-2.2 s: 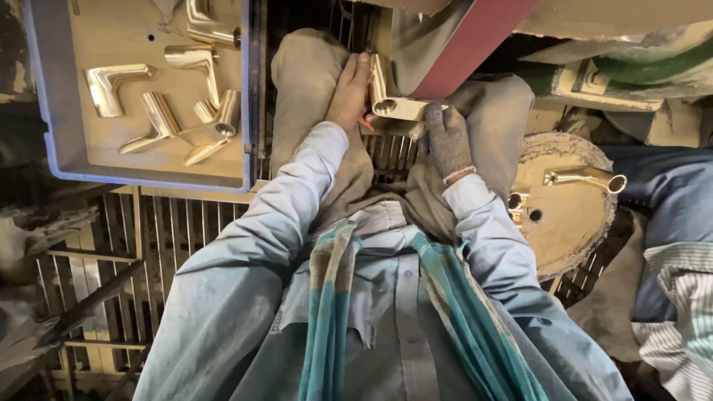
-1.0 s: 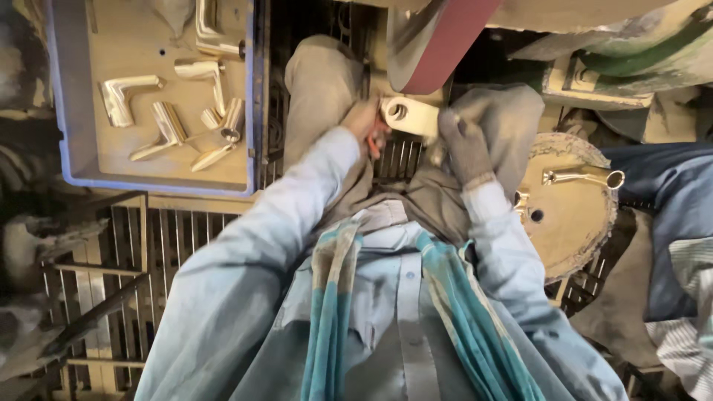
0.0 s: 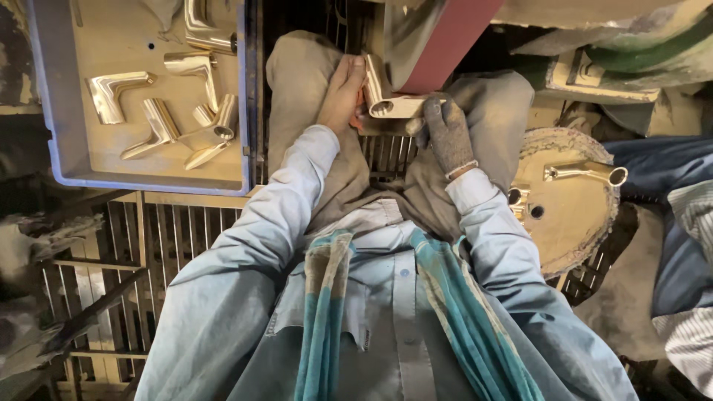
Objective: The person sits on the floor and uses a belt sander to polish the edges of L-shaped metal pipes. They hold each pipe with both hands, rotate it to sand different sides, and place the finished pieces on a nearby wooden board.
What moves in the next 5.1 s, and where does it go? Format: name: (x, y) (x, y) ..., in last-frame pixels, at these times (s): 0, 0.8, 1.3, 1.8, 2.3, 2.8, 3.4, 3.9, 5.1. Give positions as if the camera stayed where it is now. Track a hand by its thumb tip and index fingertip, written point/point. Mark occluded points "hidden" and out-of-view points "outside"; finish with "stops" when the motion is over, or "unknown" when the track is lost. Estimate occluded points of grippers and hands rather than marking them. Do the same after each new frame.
L-shaped brass pipe: (390, 102) (416, 145) (441, 140) (449, 193) (431, 135) (429, 97) (405, 100) (395, 105) (395, 106)
orange cloth: (358, 114) (376, 149) (387, 149) (383, 141) (367, 154) (375, 94) (364, 98) (362, 108) (366, 110)
left hand: (360, 55)/(371, 67) (373, 108)/(384, 109) (387, 110)/(389, 103) (381, 119)/(397, 114) (377, 121)/(384, 114) (376, 90)/(378, 89) (366, 82)/(374, 85) (361, 80)/(372, 86) (363, 88)/(372, 92)
right hand: (432, 99)/(421, 108) (463, 147)/(466, 149) (495, 126)/(481, 110) (502, 158)/(463, 132) (454, 127)/(457, 112) (455, 70)/(463, 48) (442, 66)/(431, 63) (408, 101)/(415, 79) (411, 101)/(410, 84)

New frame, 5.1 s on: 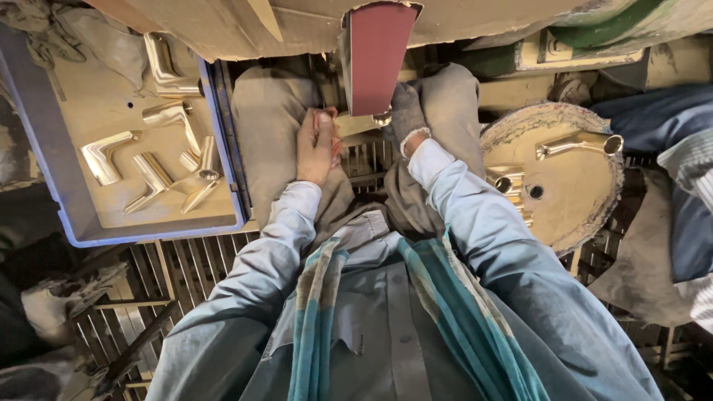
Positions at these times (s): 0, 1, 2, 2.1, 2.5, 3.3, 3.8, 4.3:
L-shaped brass pipe: (363, 123) (364, 118) (378, 147) (387, 158) (410, 145) (379, 118) (368, 119) (360, 121)
orange cloth: (333, 134) (331, 130) (332, 159) (335, 176) (339, 159) (335, 126) (331, 128) (325, 135)
left hand: (325, 115)/(336, 116) (326, 110)/(337, 114) (329, 148)/(338, 148) (337, 170)/(342, 165) (354, 169)/(345, 144) (335, 115)/(341, 117) (328, 110)/(340, 113) (321, 114)/(333, 118)
right hand: (381, 112)/(377, 97) (393, 76)/(386, 87) (399, 127)/(396, 119) (416, 148)/(414, 126) (448, 115)/(449, 91) (407, 71)/(393, 66) (395, 77)/(387, 89) (382, 92)/(373, 101)

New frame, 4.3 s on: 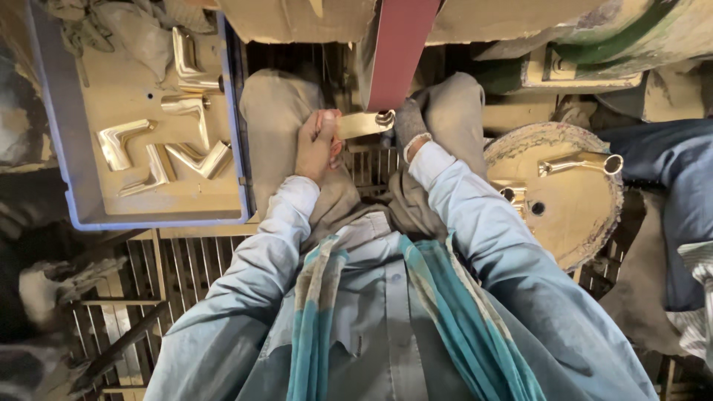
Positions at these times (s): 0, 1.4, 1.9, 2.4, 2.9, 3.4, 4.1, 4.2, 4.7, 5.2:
L-shaped brass pipe: (368, 123) (415, 163) (415, 167) (407, 148) (397, 121) (377, 125) (219, 129) (193, 131) (183, 155) (170, 152)
L-shaped brass pipe: (525, 246) (525, 246) (525, 246) (525, 246) (525, 246) (525, 246) (525, 246) (525, 246) (518, 253) (525, 267)
orange cloth: (333, 134) (349, 174) (347, 176) (349, 157) (350, 123) (341, 136) (226, 191) (208, 187) (199, 178) (301, 135)
left hand: (330, 113)/(342, 118) (363, 181)/(367, 163) (362, 184)/(365, 168) (359, 158)/(363, 145) (354, 113)/(360, 116) (342, 112)/(352, 121) (182, 163)/(208, 157) (164, 165)/(188, 154) (154, 170)/(166, 161) (324, 141)/(312, 131)
right hand: (391, 97)/(382, 105) (441, 146)/(434, 126) (440, 143)/(435, 120) (438, 126)/(436, 105) (429, 83)/(421, 71) (402, 98)/(393, 105) (519, 189)/(521, 174) (556, 207)/(556, 194) (492, 271)/(511, 258) (504, 265)/(526, 263)

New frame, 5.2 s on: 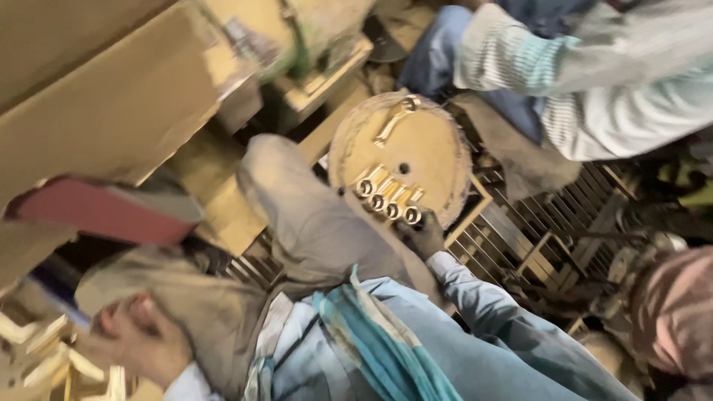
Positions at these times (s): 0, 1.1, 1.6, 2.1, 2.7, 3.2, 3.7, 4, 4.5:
L-shaped brass pipe: (413, 208) (308, 206) (260, 288) (247, 241) (224, 214) (217, 204) (213, 210) (217, 216) (213, 215)
orange cloth: (120, 316) (143, 316) (204, 307) (212, 292) (203, 261) (208, 250) (211, 250) (218, 250) (218, 248)
left hand: (147, 301)/(130, 303) (147, 311)/(122, 296) (219, 302)/(217, 280) (188, 283)/(197, 263) (182, 241)/(193, 238) (184, 235)/(195, 231) (185, 235)/(200, 236) (191, 233)/(199, 238) (192, 235)/(201, 235)
right hand: (400, 221)/(413, 205) (322, 169)/(295, 174) (260, 290)/(234, 274) (257, 256)/(236, 223) (242, 212)/(215, 196) (228, 216)/(209, 195) (204, 205)/(215, 205) (198, 202)/(206, 211) (203, 207)/(205, 206)

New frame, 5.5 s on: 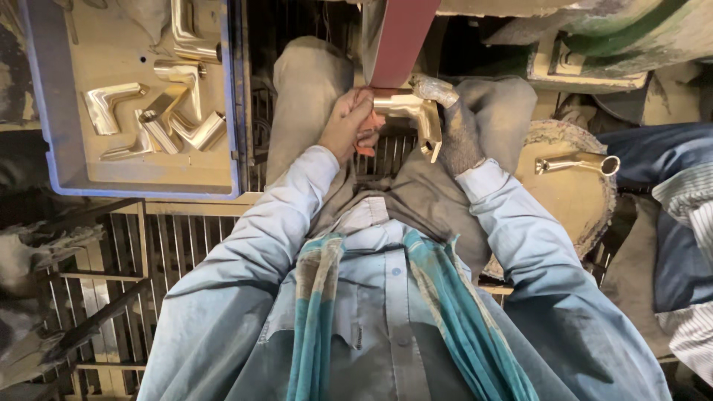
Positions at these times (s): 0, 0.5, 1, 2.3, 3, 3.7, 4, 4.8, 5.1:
L-shaped brass pipe: (416, 111) (417, 96) (407, 111) (399, 107) (408, 101) (396, 112) (395, 116) (404, 100) (402, 100)
orange cloth: (369, 127) (370, 128) (371, 132) (368, 131) (362, 121) (365, 136) (365, 138) (359, 114) (360, 122)
left hand: (371, 96)/(377, 97) (371, 99)/(376, 100) (367, 98)/(376, 112) (363, 98)/(366, 102) (363, 99)/(366, 96) (360, 105)/(364, 102) (363, 107)/(365, 110) (360, 97)/(365, 92) (362, 97)/(364, 98)
right hand: (414, 115)/(419, 90) (416, 104)/(421, 96) (419, 84)/(411, 99) (415, 91)/(412, 105) (407, 115)/(420, 88) (416, 94)/(408, 113) (412, 99)/(407, 111) (404, 117)/(422, 91) (409, 107)/(413, 96)

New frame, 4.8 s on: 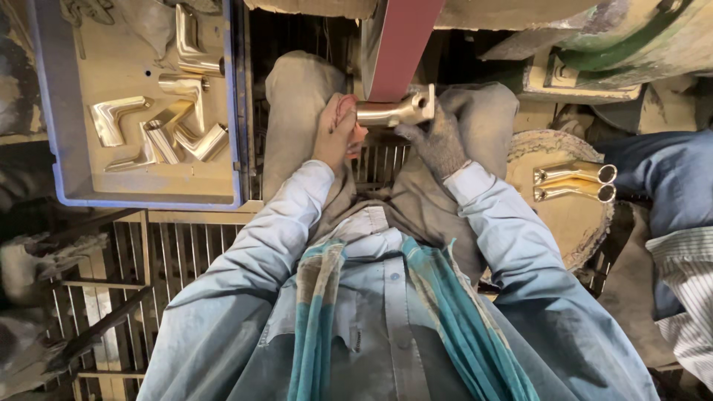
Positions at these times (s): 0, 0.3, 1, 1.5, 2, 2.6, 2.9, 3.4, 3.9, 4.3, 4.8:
L-shaped brass pipe: (397, 111) (395, 112) (388, 119) (407, 121) (391, 124) (405, 120) (400, 115) (392, 127) (416, 169) (399, 165) (382, 145)
orange cloth: (353, 126) (354, 133) (356, 135) (359, 131) (360, 145) (362, 138) (364, 143) (360, 145) (356, 151) (349, 152) (338, 124)
left hand: (355, 109)/(359, 104) (356, 109)/(358, 110) (351, 105)/(358, 116) (361, 114)/(367, 109) (359, 117)/(361, 121) (362, 114)/(368, 111) (363, 113)/(367, 113) (358, 117)/(366, 124) (348, 136)/(364, 127) (339, 130)/(357, 122) (338, 104)/(348, 94)
right hand: (397, 128)/(414, 102) (402, 119)/(406, 107) (402, 98)/(391, 111) (410, 132)/(420, 102) (408, 108)/(400, 117) (414, 132)/(427, 103) (413, 114)/(408, 106) (404, 117)/(393, 113) (415, 183)/(444, 147) (416, 171)/(436, 137) (403, 155)/(409, 132)

